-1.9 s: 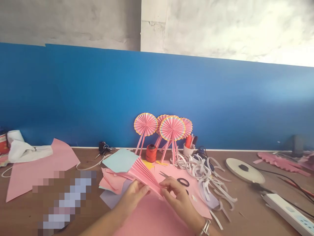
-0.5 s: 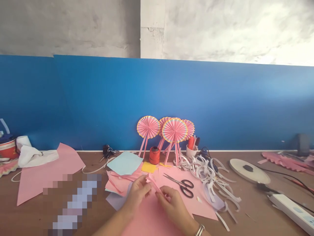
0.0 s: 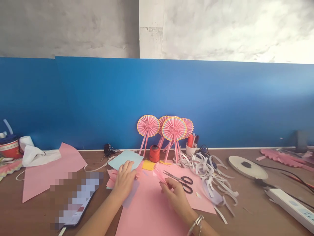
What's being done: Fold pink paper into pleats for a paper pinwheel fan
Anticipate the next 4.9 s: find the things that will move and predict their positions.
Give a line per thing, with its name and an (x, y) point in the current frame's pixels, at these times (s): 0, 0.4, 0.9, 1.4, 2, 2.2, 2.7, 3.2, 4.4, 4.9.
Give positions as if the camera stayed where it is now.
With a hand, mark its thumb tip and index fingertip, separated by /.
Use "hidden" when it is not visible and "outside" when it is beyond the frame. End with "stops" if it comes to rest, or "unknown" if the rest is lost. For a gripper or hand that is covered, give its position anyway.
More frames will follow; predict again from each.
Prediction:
pleated pink paper: (161, 177) (168, 174) (168, 176) (166, 180) (167, 181) (166, 183) (166, 182) (165, 182) hidden hidden
pleated pink paper with yellow and blue edges: (137, 172) (137, 168) (149, 181) (152, 185) (152, 183) (153, 186) (152, 187) (153, 187) (157, 188) (156, 191)
left hand: (131, 174)/(136, 177) (131, 157)/(131, 157) (139, 163)/(141, 161) (148, 169)/(156, 174) (149, 174)/(152, 173) (151, 175)/(154, 173) (155, 177)/(156, 171) (152, 175)/(155, 174) (151, 176)/(151, 182) (154, 177)/(155, 185)
right hand: (161, 182)/(164, 192) (165, 176)/(165, 184) (165, 175)/(163, 184) (158, 183)/(159, 190) (158, 185)/(161, 189) (156, 189)/(157, 190) (157, 187)/(161, 192) (158, 187)/(161, 195) (163, 185)/(160, 189) (159, 191)/(154, 192)

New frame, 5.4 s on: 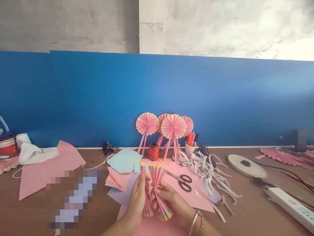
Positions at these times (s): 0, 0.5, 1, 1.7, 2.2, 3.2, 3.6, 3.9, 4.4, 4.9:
pleated pink paper with yellow and blue edges: (153, 190) (147, 187) (147, 183) (154, 171) (155, 172) (153, 194) (151, 196) (151, 196) (147, 200) (157, 205)
thin roll of white tape: hidden hidden hidden hidden (182, 159) (181, 158) (186, 158) (186, 174) (175, 157) (167, 168)
left hand: (144, 172)/(151, 180) (144, 170)/(149, 182) (147, 182)/(149, 176) (143, 165)/(145, 166) (144, 167)/(141, 163) (146, 168)/(146, 165) (145, 169)/(145, 166) (145, 169)/(146, 166) (148, 170)/(150, 167) (158, 192)/(164, 172)
right hand: (156, 190)/(150, 185) (158, 185)/(156, 177) (154, 196)/(154, 177) (169, 176)/(168, 170) (172, 172)/(170, 166) (188, 159)/(185, 163) (199, 156)/(194, 156) (196, 157)/(194, 159) (178, 168)/(175, 165) (167, 182)/(163, 180)

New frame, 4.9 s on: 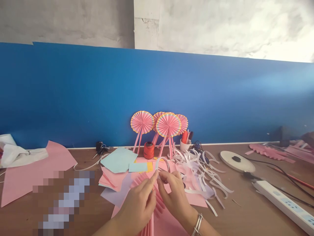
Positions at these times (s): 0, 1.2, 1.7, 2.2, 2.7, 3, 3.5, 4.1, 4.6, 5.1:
pleated pink paper with yellow and blue edges: (151, 203) (149, 163) (145, 171) (145, 170) (145, 171) (145, 172) (145, 163) (146, 161) (148, 163) (144, 171)
thin roll of white tape: (161, 167) (181, 178) (156, 181) (155, 181) (155, 181) (154, 181) hidden hidden (160, 172) (155, 178)
left hand: (153, 191)/(159, 171) (137, 163)/(137, 161) (143, 165)/(144, 164) (144, 166)/(146, 166) (145, 167)/(147, 168) (146, 168)/(146, 167) (138, 163)/(140, 162) (138, 164)/(140, 164) (141, 166)/(143, 167) (142, 169)/(143, 169)
right hand: (161, 180)/(158, 179) (179, 154)/(176, 157) (152, 170)/(150, 176) (152, 170)/(150, 175) (153, 170)/(150, 175) (152, 171)/(148, 174) (153, 171)/(146, 162) (157, 166)/(155, 166) (156, 166)/(155, 167) (151, 175)/(150, 175)

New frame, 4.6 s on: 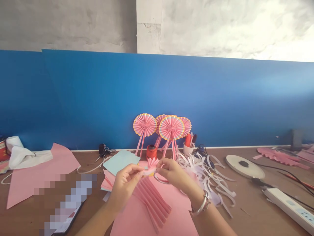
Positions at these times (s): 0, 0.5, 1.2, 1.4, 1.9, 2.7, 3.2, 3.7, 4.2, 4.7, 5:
pleated pink paper with yellow and blue edges: (151, 167) (147, 176) (137, 172) (135, 174) (133, 171) (130, 176) (127, 177) (126, 174) (125, 173) (124, 176) (121, 177)
thin roll of white tape: (163, 176) (158, 184) (153, 182) (150, 187) (151, 189) (144, 202) (145, 204) (148, 197) (150, 193) (147, 196) (139, 203)
left hand: (143, 170)/(145, 172) (145, 173)/(146, 173) (145, 172)/(139, 155) (142, 171)/(133, 153) (137, 176)/(132, 154) (141, 172)/(141, 181) (119, 158)/(126, 176) (112, 154)/(118, 172) (109, 153)/(115, 171) (107, 155)/(112, 172) (113, 156)/(109, 172)
right hand: (159, 170)/(158, 171) (154, 180)/(153, 180) (148, 171)/(149, 174) (143, 177)/(146, 180) (145, 176)/(148, 179) (139, 184)/(145, 188) (138, 183)/(142, 186) (139, 183)/(144, 184) (139, 182)/(144, 184) (135, 185)/(142, 186) (132, 189)/(130, 175)

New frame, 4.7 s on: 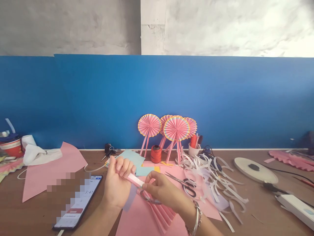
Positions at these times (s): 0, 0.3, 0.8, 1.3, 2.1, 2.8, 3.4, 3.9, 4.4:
pleated pink paper with yellow and blue edges: (130, 176) (127, 177) (126, 173) (127, 170) (125, 172) (125, 181) (128, 207) (113, 194) (131, 168)
thin roll of white tape: (152, 196) (145, 203) (146, 197) hidden hidden hidden hidden (157, 174) (167, 171)
left hand: (114, 154)/(118, 172) (119, 156)/(116, 171) (115, 151)/(122, 159) (149, 167)/(148, 165) (147, 166)/(145, 164) (147, 169)/(147, 168) (148, 176)/(150, 171) (139, 166)/(141, 170) (148, 169)/(149, 169)
right hand: (140, 185)/(147, 186) (138, 189)/(135, 175) (140, 185)/(143, 188) (151, 172)/(153, 170) (150, 172)/(156, 182) (152, 174)/(155, 180) (151, 176)/(152, 179) (161, 167)/(160, 172) (164, 174)/(163, 177)

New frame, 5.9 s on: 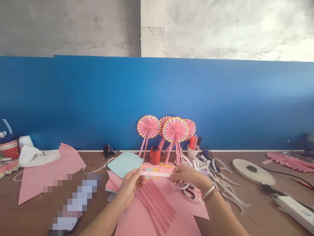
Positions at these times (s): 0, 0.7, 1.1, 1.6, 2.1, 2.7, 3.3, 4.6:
pleated pink paper with yellow and blue edges: (155, 174) (156, 175) (152, 180) (151, 179) (148, 181) (149, 181) (148, 181) (149, 178)
left hand: (143, 167)/(145, 171) (145, 174)/(145, 171) (151, 180)/(151, 176) (149, 178)/(150, 183) (148, 177)/(152, 181) (148, 177)/(151, 183) (149, 177)/(152, 183) (148, 174)/(150, 178)
right hand: (171, 177)/(174, 182) (165, 166)/(161, 158) (154, 179)/(154, 184) (154, 177)/(153, 177) (151, 177)/(150, 181) (152, 177)/(150, 183) (153, 177)/(152, 186) (151, 174)/(151, 175)

